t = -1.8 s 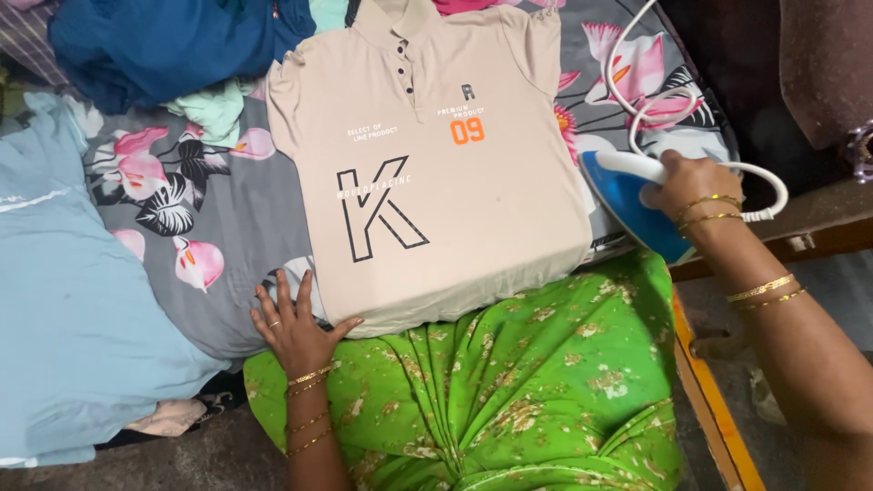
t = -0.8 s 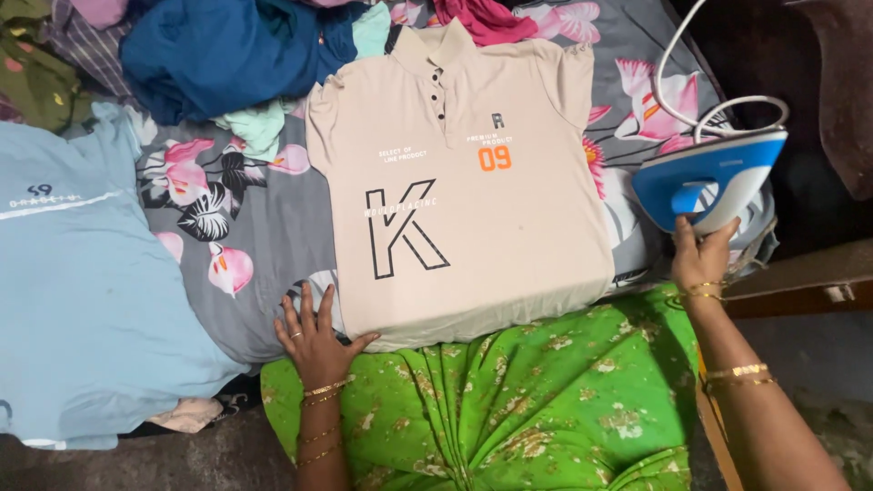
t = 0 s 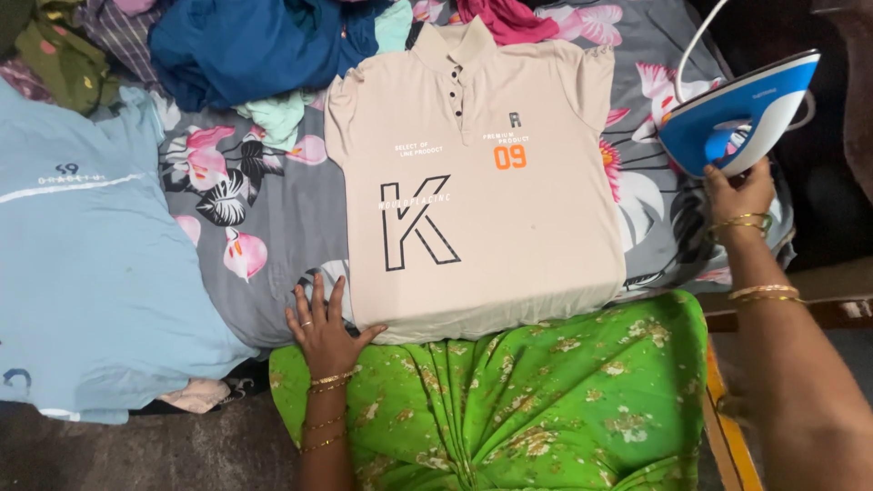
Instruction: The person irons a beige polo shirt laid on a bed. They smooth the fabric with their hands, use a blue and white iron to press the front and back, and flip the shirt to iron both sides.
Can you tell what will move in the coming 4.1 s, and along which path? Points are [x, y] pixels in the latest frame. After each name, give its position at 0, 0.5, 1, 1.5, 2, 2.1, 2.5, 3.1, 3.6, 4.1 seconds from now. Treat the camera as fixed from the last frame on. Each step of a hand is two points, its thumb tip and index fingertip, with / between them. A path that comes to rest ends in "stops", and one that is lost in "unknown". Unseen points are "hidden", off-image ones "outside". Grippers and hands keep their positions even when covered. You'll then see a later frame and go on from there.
blue and white iron: [734, 120] [714, 129] stops
beige polo shirt: [477, 195] [477, 195] [469, 190] [471, 188] [465, 177] [462, 171] [459, 143] [461, 134] [466, 133] [488, 168]
left hand: [387, 328]/[340, 279] [383, 333]/[338, 283] [373, 224]/[330, 213] [363, 161]/[341, 172] [352, 143]/[336, 149] [348, 137]/[333, 142] [339, 94]/[321, 96] [346, 87]/[321, 79] [373, 146]/[348, 118] [396, 232]/[372, 195]
right hand: [709, 170]/[737, 152] [710, 187]/[751, 178] [576, 168]/[600, 173] [569, 149]/[591, 152] [566, 117]/[571, 118] [564, 112]/[568, 110] [573, 79]/[568, 84] [570, 61]/[576, 69] [563, 110]/[594, 75] [573, 209]/[584, 167]

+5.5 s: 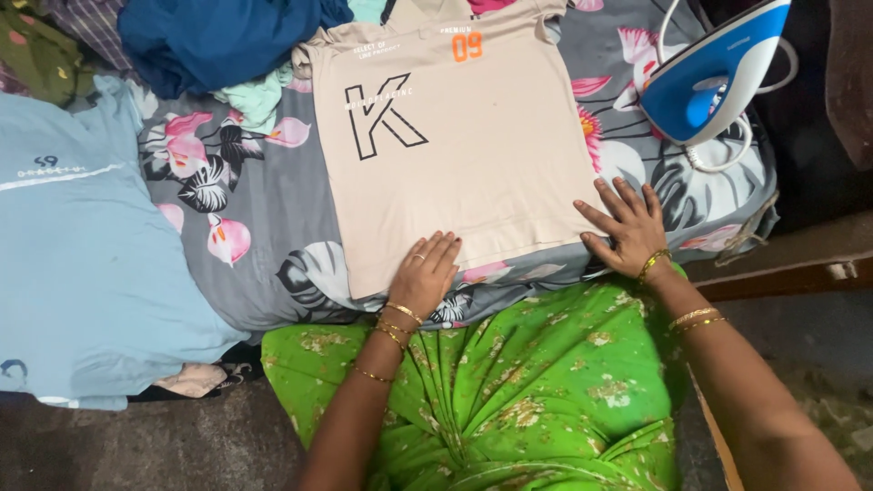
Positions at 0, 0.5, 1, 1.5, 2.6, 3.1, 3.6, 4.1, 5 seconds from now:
blue and white iron: [709, 79] [709, 79] [709, 79] [709, 79] [709, 79] [709, 79] [709, 79] [709, 79] [729, 87]
left hand: [454, 268]/[455, 241] [458, 267]/[468, 239] [453, 265]/[464, 243] [455, 276]/[464, 258] [400, 282]/[406, 260] [398, 295]/[400, 278] [454, 206]/[432, 176] [407, 249]/[367, 214] [395, 268]/[365, 233]
right hand: [584, 236]/[578, 205] [582, 236]/[576, 204] [590, 235]/[576, 208] [598, 239]/[578, 219] [588, 245]/[579, 218] [592, 240]/[583, 211] [470, 194]/[484, 161] [552, 199]/[586, 165] [710, 127]/[763, 116]

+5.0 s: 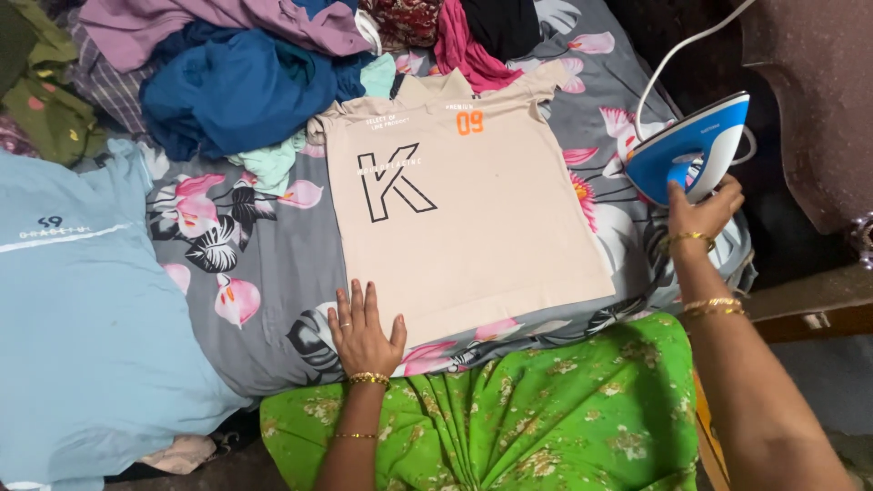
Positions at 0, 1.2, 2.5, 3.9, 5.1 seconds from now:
blue and white iron: [687, 153] [421, 306] [365, 252] [384, 328] [428, 336]
left hand: [397, 316]/[367, 283] [392, 325]/[353, 296] [396, 328]/[347, 300] [338, 336]/[309, 322] [355, 344]/[320, 318]
right hand: [673, 184]/[716, 176] [428, 297]/[433, 270] [352, 228]/[370, 213] [388, 327]/[383, 297] [449, 338]/[427, 313]

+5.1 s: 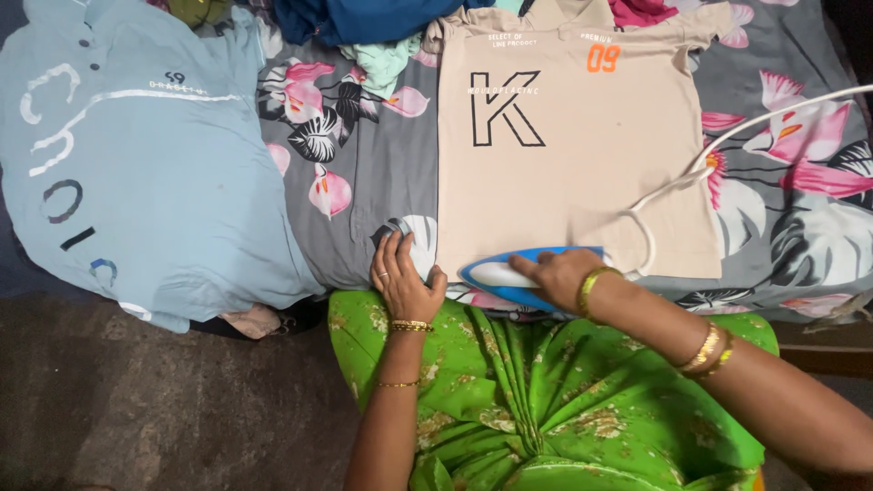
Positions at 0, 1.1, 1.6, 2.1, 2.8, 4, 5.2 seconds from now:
blue and white iron: [532, 276] [547, 219] [576, 224] [604, 227] [654, 218] [686, 202] [722, 193]
left hand: [432, 267]/[407, 234] [491, 282]/[476, 241] [507, 238]/[485, 217] [533, 228]/[506, 185] stops
right hand: [531, 286]/[513, 256] [534, 192]/[551, 175] [566, 197]/[586, 184] [597, 202]/[619, 186] [649, 189]/[676, 179] [688, 167]/[713, 167] [724, 158]/[754, 151]

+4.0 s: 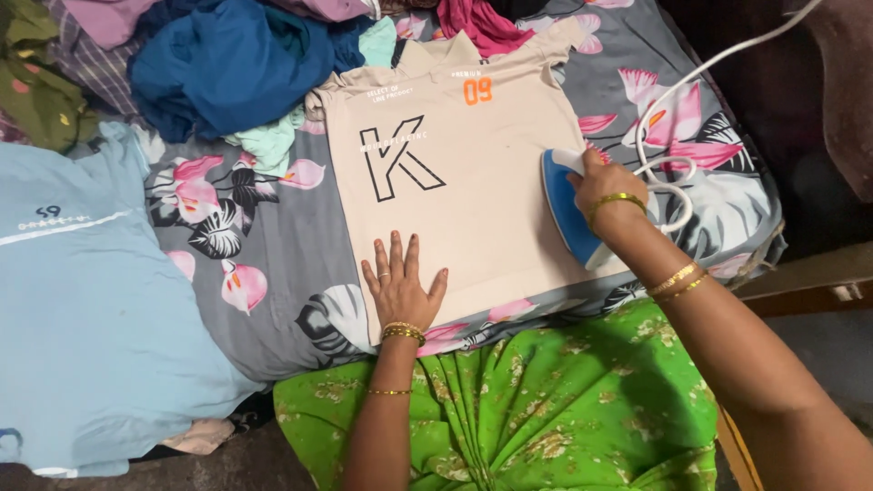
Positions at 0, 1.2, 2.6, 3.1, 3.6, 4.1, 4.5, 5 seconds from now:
blue and white iron: [578, 205] [609, 187] [619, 236] [597, 237] [582, 241] [561, 245] [547, 254] [526, 261]
left hand: [443, 272]/[412, 235] [443, 271]/[412, 236] [426, 284]/[406, 249] [385, 306]/[351, 298] [380, 303]/[367, 312] stops
right hand: [568, 173]/[592, 167] [599, 156]/[624, 141] [622, 238]/[605, 209] [600, 240]/[580, 216] [588, 245]/[567, 220] [566, 253]/[547, 228] [554, 263]/[532, 239] [531, 269]/[513, 244]

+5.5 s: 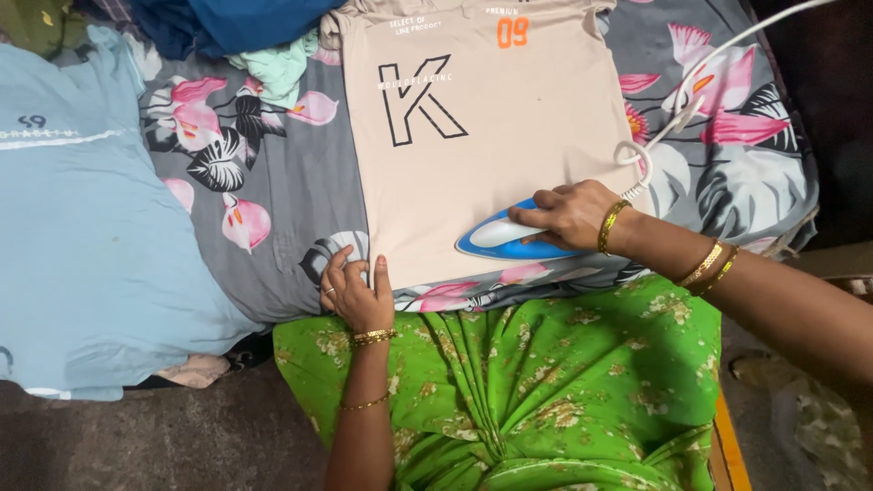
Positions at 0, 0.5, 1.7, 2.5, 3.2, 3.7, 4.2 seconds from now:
blue and white iron: [525, 232] [487, 241] [420, 253] [476, 273] [544, 237] [619, 216] [705, 183]
left hand: [383, 260]/[371, 270] [379, 262]/[367, 272] [339, 269]/[338, 275] [363, 265]/[339, 261] [423, 238]/[398, 214] [451, 239]/[426, 202] [448, 240]/[425, 203]
right hand: [528, 241]/[511, 213] [489, 251]/[471, 222] [408, 270]/[390, 241] [487, 276]/[447, 267] [534, 219]/[553, 198] [610, 194]/[638, 183] [703, 154]/[743, 144]

